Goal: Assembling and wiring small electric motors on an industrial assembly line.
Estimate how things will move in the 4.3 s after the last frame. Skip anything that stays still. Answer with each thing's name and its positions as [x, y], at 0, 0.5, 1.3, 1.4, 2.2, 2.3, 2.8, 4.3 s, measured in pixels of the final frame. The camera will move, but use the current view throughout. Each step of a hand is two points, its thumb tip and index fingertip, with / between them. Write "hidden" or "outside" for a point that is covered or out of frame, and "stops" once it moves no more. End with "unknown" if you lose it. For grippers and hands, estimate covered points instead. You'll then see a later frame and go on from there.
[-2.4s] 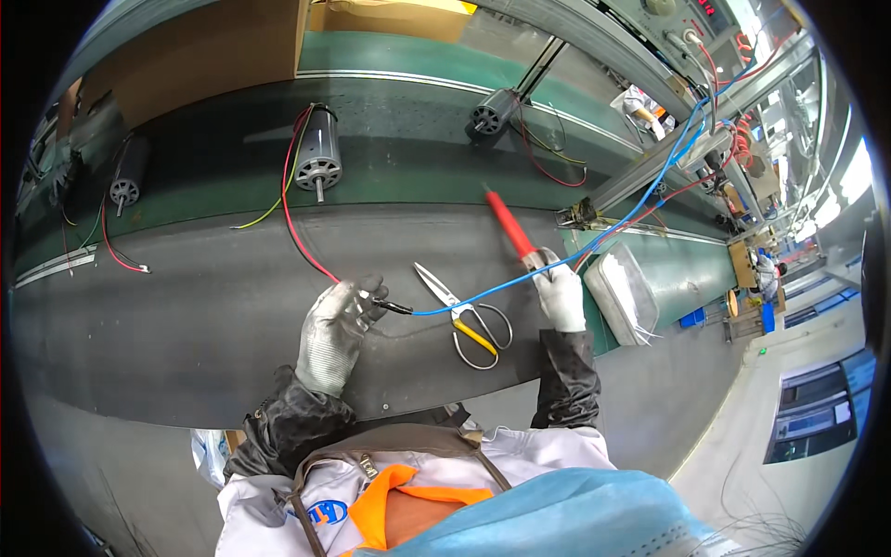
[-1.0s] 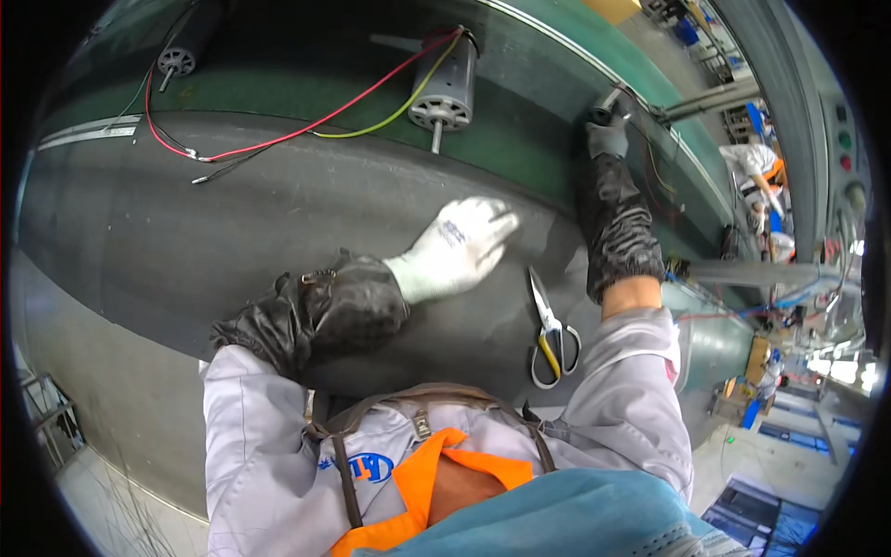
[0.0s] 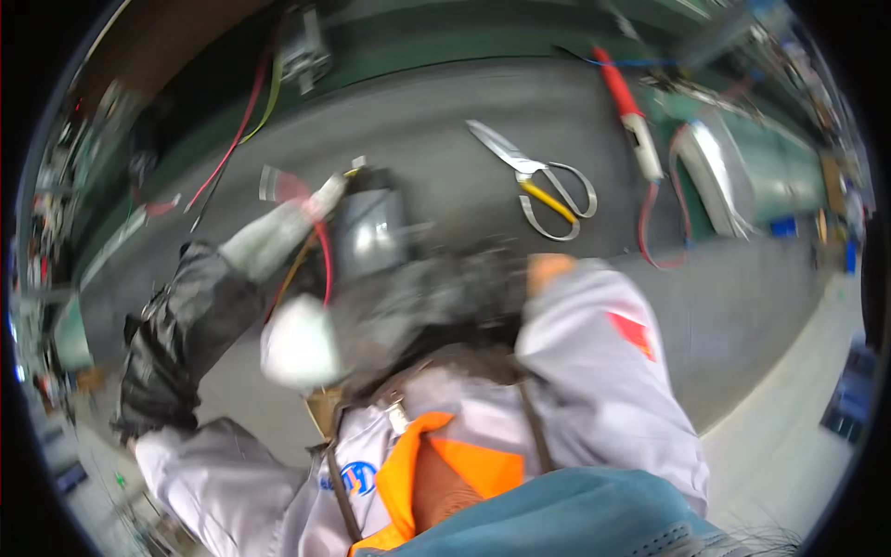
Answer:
grey electric motor with wires: [370, 223] [372, 241] [393, 235] [395, 240] [383, 256] [384, 252] [390, 255] [400, 261]
white cable tie: hidden hidden [723, 126] [695, 105] [358, 194] [361, 180] [400, 154] [436, 193]
left hand: [341, 181]/[352, 224] [334, 181]/[345, 210] [372, 171]/[361, 194] [375, 178]/[359, 204] [357, 179]/[365, 212] [359, 171]/[367, 195] [381, 175]/[384, 170] [401, 214]/[404, 196]
right hand: [331, 416]/[310, 403] [712, 160]/[706, 151] [726, 128]/[719, 122] [701, 116]/[690, 109] [403, 214]/[381, 196] [404, 207]/[385, 186] [412, 149]/[406, 118] [441, 150]/[434, 176]

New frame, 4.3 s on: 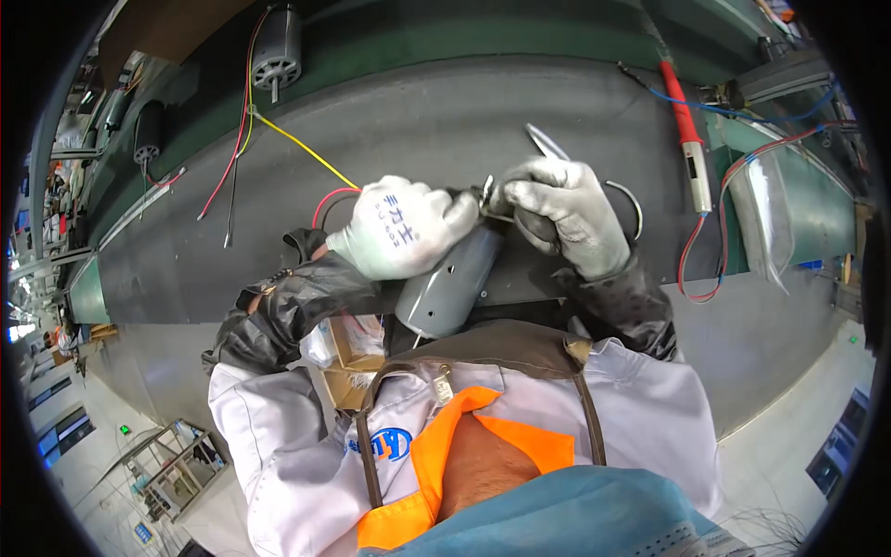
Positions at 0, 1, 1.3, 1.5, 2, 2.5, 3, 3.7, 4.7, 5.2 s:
grey electric motor with wires: [452, 276] [452, 270] [453, 270] [458, 265] [425, 285] [459, 106] [454, 26] [426, 43] [412, 41] [418, 40]
scissors with yellow handle: [571, 167] [617, 236] [620, 234] [586, 240] [578, 219] [573, 202] stops
blue test lead with black clip: [635, 78] [635, 78] [635, 78] [635, 78] [635, 78] [635, 78] [635, 78] [527, 176] [523, 175] [515, 173]
white cable tie: [496, 212] [462, 146] [459, 143] [468, 140] [316, 339] hidden hidden hidden hidden hidden
left hand: [455, 224]/[459, 206] [454, 134]/[479, 144] [441, 118]/[472, 132] [446, 112]/[477, 129] [303, 304]/[389, 271] [436, 92]/[411, 67] [424, 176]/[443, 174] [472, 141]/[499, 149] [479, 150]/[504, 152] [476, 155]/[507, 155]
right hand: [510, 175]/[496, 196] [618, 300]/[629, 239] [617, 279]/[629, 226] [597, 248]/[582, 215] [591, 229]/[600, 190] [493, 127]/[487, 119] [709, 124]/[701, 107] [545, 232]/[526, 203] [516, 195]/[523, 133] [506, 193]/[505, 130]

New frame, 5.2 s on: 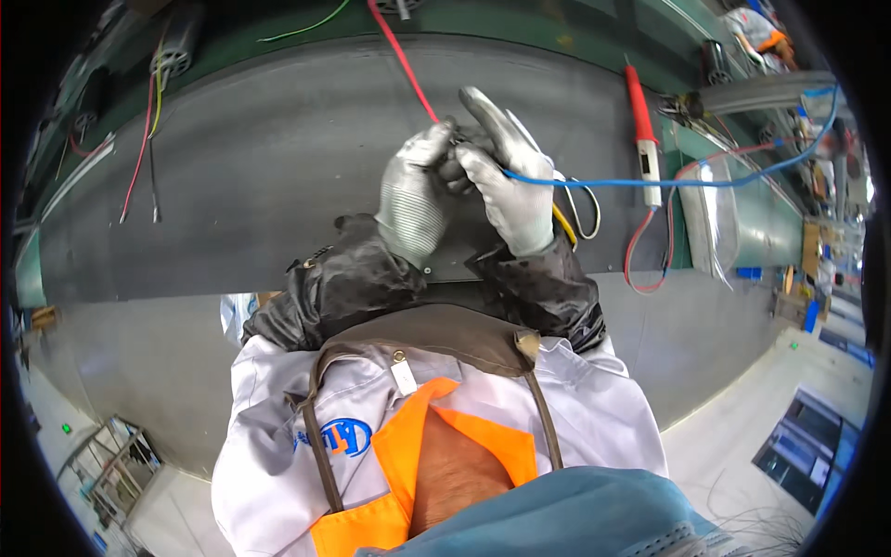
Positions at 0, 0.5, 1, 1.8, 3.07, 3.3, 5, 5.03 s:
grey electric motor with wires: [400, 6] outside outside outside [141, 64] stops
grey electric motor with wires: [714, 63] [714, 63] [714, 63] [714, 63] [704, 58] [660, 30] [359, 206] [365, 202]
red and white test probe: [645, 135] [634, 117] [489, 53] [646, 146] stops
blue test lead with black clip: [471, 150] [485, 136] [476, 130] [459, 180] hidden hidden [668, 129] [668, 129]
left hand: [439, 123]/[470, 127] [426, 97]/[456, 101] [409, 101]/[438, 100] [336, 100]/[338, 105] [568, 167]/[588, 145] [560, 141]/[576, 118] [323, 142]/[319, 191] [314, 141]/[314, 185]
right hand: [466, 163]/[472, 101] [632, 157]/[650, 135] [531, 84]/[528, 70] [587, 205]/[545, 157] [690, 58]/[702, 66] [659, 46]/[662, 45] [267, 368]/[234, 356] [275, 374]/[230, 364]

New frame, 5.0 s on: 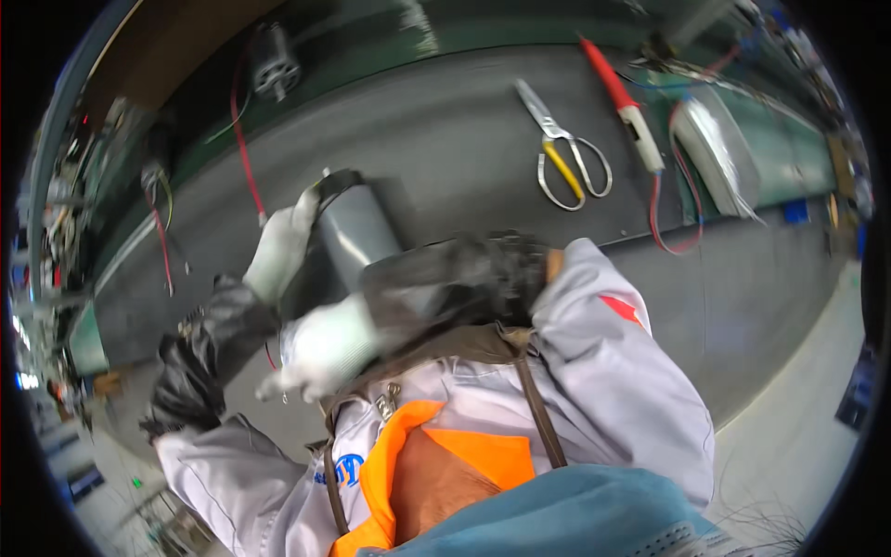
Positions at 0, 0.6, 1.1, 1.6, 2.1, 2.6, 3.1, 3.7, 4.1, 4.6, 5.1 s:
grey electric motor with wires: [356, 227] [383, 234] [402, 224] [398, 224] [351, 231] [346, 232] [355, 235] [382, 243] [392, 243] [413, 250] [421, 231]
white cable tie: hidden hidden hidden [716, 108] [414, 251] [380, 251] [362, 195] [386, 149] [401, 154] [432, 152] [452, 149]
left hand: [310, 189]/[323, 226] [341, 179]/[344, 199] [372, 166]/[363, 183] [375, 182]/[371, 196] [349, 179]/[339, 228] [347, 181]/[337, 226] [346, 176]/[342, 228] [374, 167]/[379, 173] [388, 168]/[386, 165] [419, 169]/[419, 144] [425, 184]/[420, 164]
right hand: [317, 394]/[277, 391] [691, 170]/[699, 159] [701, 129]/[707, 128] [723, 99]/[717, 89] [409, 186]/[396, 185] [415, 178]/[397, 181] [398, 201]/[385, 185] [407, 147]/[393, 133] [411, 140]/[399, 120] [452, 136]/[442, 136] [469, 119]/[463, 124]

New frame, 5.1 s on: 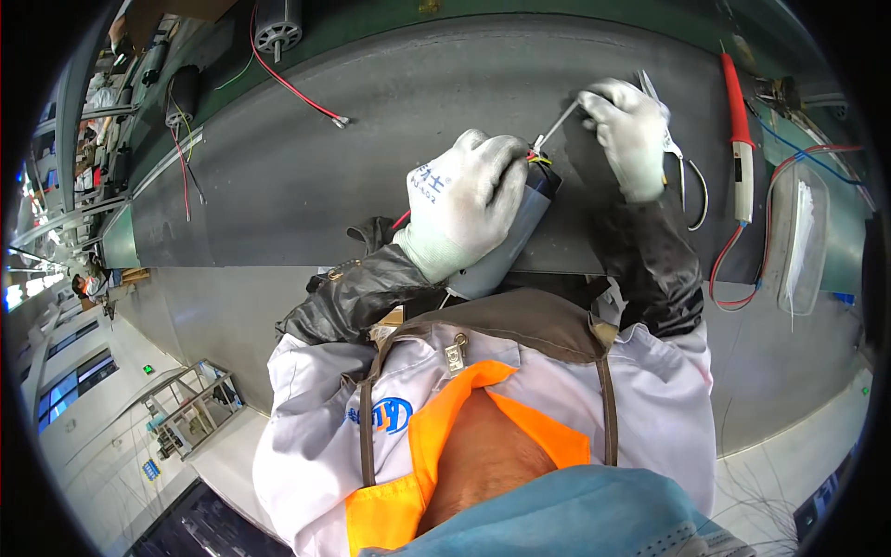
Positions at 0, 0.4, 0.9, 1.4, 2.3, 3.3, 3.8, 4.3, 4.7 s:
grey electric motor with wires: [508, 230] [492, 243] [481, 249] [491, 237] [460, 262] outside outside outside outside
scissors with yellow handle: [674, 153] [674, 153] [674, 153] [668, 230] [661, 197] [665, 187] stops
blue test lead with black clip: [752, 111] [752, 111] [752, 111] [752, 111] [752, 111] [752, 111] [570, 188] [552, 132] [564, 130]
white cable tie: [557, 125] [540, 139] [547, 156] [606, 125] [356, 272] hidden hidden hidden hidden
left hand: [524, 171]/[524, 148] [523, 167]/[518, 149] [500, 207]/[516, 178] [575, 158]/[572, 148] [304, 266]/[394, 265] [421, 92]/[437, 93] [477, 105]/[508, 112] [501, 85]/[534, 103] [522, 91]/[545, 93]
right hand: [584, 99]/[576, 101] [568, 86]/[540, 99] [536, 77]/[508, 90] [661, 281]/[686, 236] [630, 231]/[651, 183] [827, 198]/[830, 186] [540, 210]/[526, 184] [534, 155]/[555, 80] [538, 148]/[574, 77]

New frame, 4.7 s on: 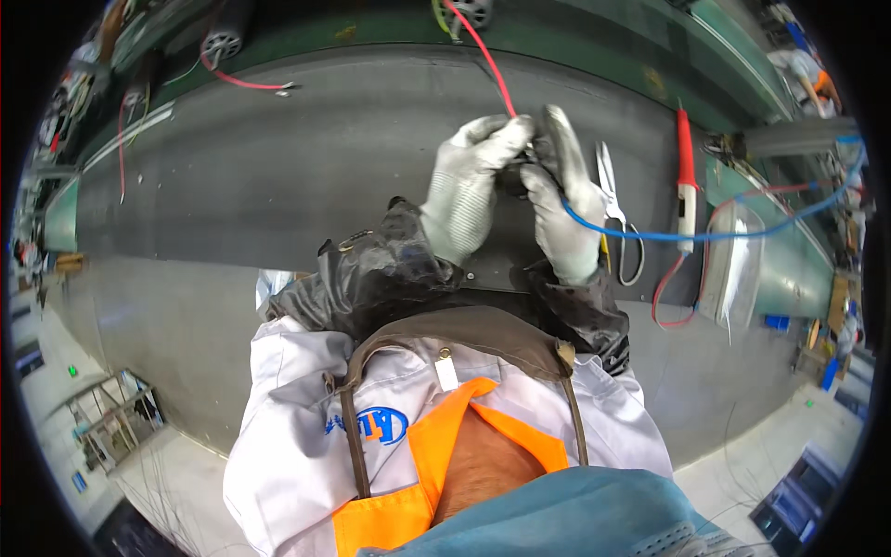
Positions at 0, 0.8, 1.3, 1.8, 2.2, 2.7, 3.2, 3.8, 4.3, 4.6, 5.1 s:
grey electric motor with wires: [466, 11] outside outside outside stops
grey electric motor with wires: hidden hidden [764, 112] [764, 112] [764, 112] [764, 112] [761, 107] [755, 90] [577, 111] [496, 206] [450, 199]
red and white test probe: [686, 181] [536, 76] [577, 108] [675, 170] stops
blue test lead with black clip: [535, 160] [517, 157] [501, 153] [492, 227] [601, 197] [703, 166] stops
left hand: [517, 119]/[531, 124] [460, 112]/[486, 112] [440, 115]/[468, 111] [424, 89]/[429, 105] [311, 116]/[290, 92] [541, 83]/[548, 51] [522, 72]/[530, 46] [550, 76]/[559, 50] [541, 79]/[535, 39] [490, 153]/[480, 107] [441, 129]/[405, 187]
right hand: [518, 171]/[556, 114] [588, 121]/[582, 89] [601, 146]/[606, 120] [545, 227]/[518, 177] [613, 234]/[623, 237] [670, 43]/[686, 28] [746, 112]/[767, 123] [732, 94]/[737, 94] [573, 191]/[592, 129] [532, 173]/[512, 106] [338, 318]/[321, 306]

